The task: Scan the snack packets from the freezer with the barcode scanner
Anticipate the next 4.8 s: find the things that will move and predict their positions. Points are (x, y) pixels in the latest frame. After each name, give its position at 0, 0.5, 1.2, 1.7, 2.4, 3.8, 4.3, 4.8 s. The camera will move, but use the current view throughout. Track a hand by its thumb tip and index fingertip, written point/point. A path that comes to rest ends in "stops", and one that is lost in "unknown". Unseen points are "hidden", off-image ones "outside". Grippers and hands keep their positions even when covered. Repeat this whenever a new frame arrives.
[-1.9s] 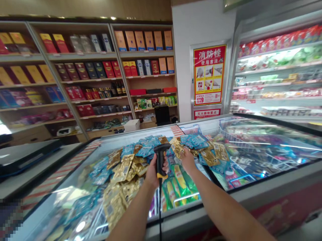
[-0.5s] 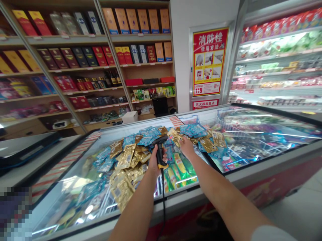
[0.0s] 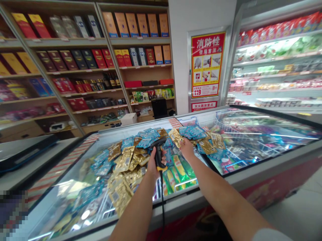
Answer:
gold snack packet: (176, 137) (206, 136) (210, 140) stops
blue snack packet: (169, 157) (169, 157) (169, 157) (169, 157) (172, 147) hidden (173, 142) (173, 142)
right hand: (181, 142)/(180, 142) (201, 137)/(201, 138) (199, 137)/(196, 138) (170, 150)/(172, 154) (177, 144)/(176, 144) unknown

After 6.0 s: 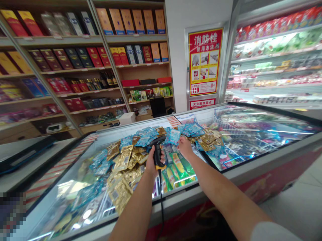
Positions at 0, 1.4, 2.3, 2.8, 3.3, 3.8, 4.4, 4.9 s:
blue snack packet: (174, 137) (198, 132) (197, 131) (197, 131) (197, 131) hidden hidden hidden
blue snack packet: hidden (168, 140) (168, 140) (170, 138) (172, 136) (176, 137) stops
right hand: (178, 140)/(177, 140) (198, 134)/(204, 132) (172, 140)/(172, 139) unknown

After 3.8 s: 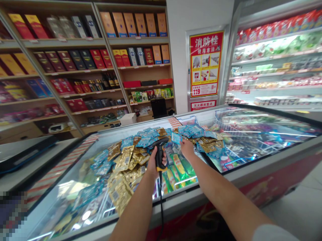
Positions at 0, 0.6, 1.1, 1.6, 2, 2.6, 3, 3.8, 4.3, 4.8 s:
blue snack packet: (177, 138) (177, 137) (178, 136) (202, 133) (206, 135) stops
right hand: (180, 142)/(181, 146) (182, 141)/(181, 146) (182, 141)/(181, 145) (200, 135)/(200, 136) (201, 136)/(200, 137) (201, 136)/(196, 136) (188, 136)/(184, 138) (169, 146)/(170, 142) (173, 145)/(175, 142) (175, 146)/(176, 139)

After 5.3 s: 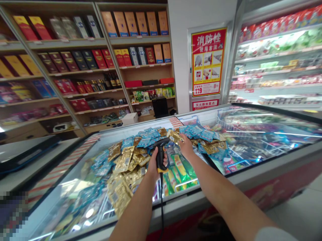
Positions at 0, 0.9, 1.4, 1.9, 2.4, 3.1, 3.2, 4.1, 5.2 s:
black and yellow barcode scanner: (160, 153) (159, 154) (160, 153) (159, 153) (159, 153) (127, 170) (118, 178) outside (126, 184)
gold snack packet: (176, 137) (175, 138) (177, 137) (194, 130) (199, 132) hidden hidden hidden hidden
bunch of gold snack packets: (122, 191) (122, 191) (122, 191) (122, 191) (122, 191) (122, 191) (122, 191) (129, 183) (157, 159)
left hand: (158, 148)/(166, 150) (157, 148)/(164, 151) (157, 148)/(164, 151) (157, 148)/(164, 150) (157, 148)/(164, 150) (124, 165)/(134, 163) (115, 174)/(125, 172) outside/(64, 220) (122, 178)/(132, 177)
right hand: (181, 142)/(179, 135) (181, 142)/(179, 137) (182, 141)/(182, 137) (194, 134)/(198, 132) (196, 133)/(198, 132) (180, 139)/(179, 136) (174, 144)/(173, 141) (102, 205)/(101, 194) (163, 164)/(158, 164)

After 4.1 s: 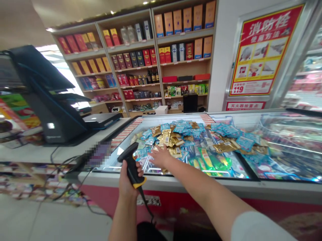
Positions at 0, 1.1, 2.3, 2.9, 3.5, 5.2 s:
black and yellow barcode scanner: (131, 164) (168, 150) (176, 141) (175, 141) (172, 129) (175, 125)
bunch of gold snack packets: (165, 154) (188, 144) (194, 148) (202, 138) stops
gold snack packet: hidden hidden hidden (190, 139) (198, 134) (205, 129)
left hand: (127, 161)/(136, 157) (167, 146)/(172, 147) (174, 136)/(182, 138) (174, 134)/(181, 137) (170, 125)/(176, 127) (174, 121)/(178, 123)
right hand: (149, 161)/(148, 155) (193, 148)/(189, 147) (202, 152)/(204, 147) (198, 145)/(200, 140) (202, 137)/(203, 137) (209, 134)/(210, 130)

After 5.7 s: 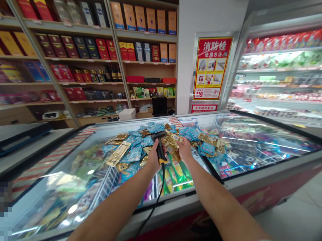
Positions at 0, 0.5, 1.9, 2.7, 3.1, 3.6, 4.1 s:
gold snack packet: (174, 139) (172, 135) (173, 133) (176, 135) (177, 135) (177, 135) (199, 135)
left hand: (157, 140)/(163, 141) (159, 142)/(163, 144) (163, 146)/(165, 150) (163, 146)/(167, 148) (163, 147)/(167, 150) (160, 145)/(166, 147) (159, 143)/(165, 146)
right hand: (178, 141)/(178, 138) (178, 142)/(177, 141) (180, 141)/(178, 141) (181, 142)/(179, 140) (181, 142)/(179, 141) (182, 142)/(180, 142) (196, 138)/(196, 139)

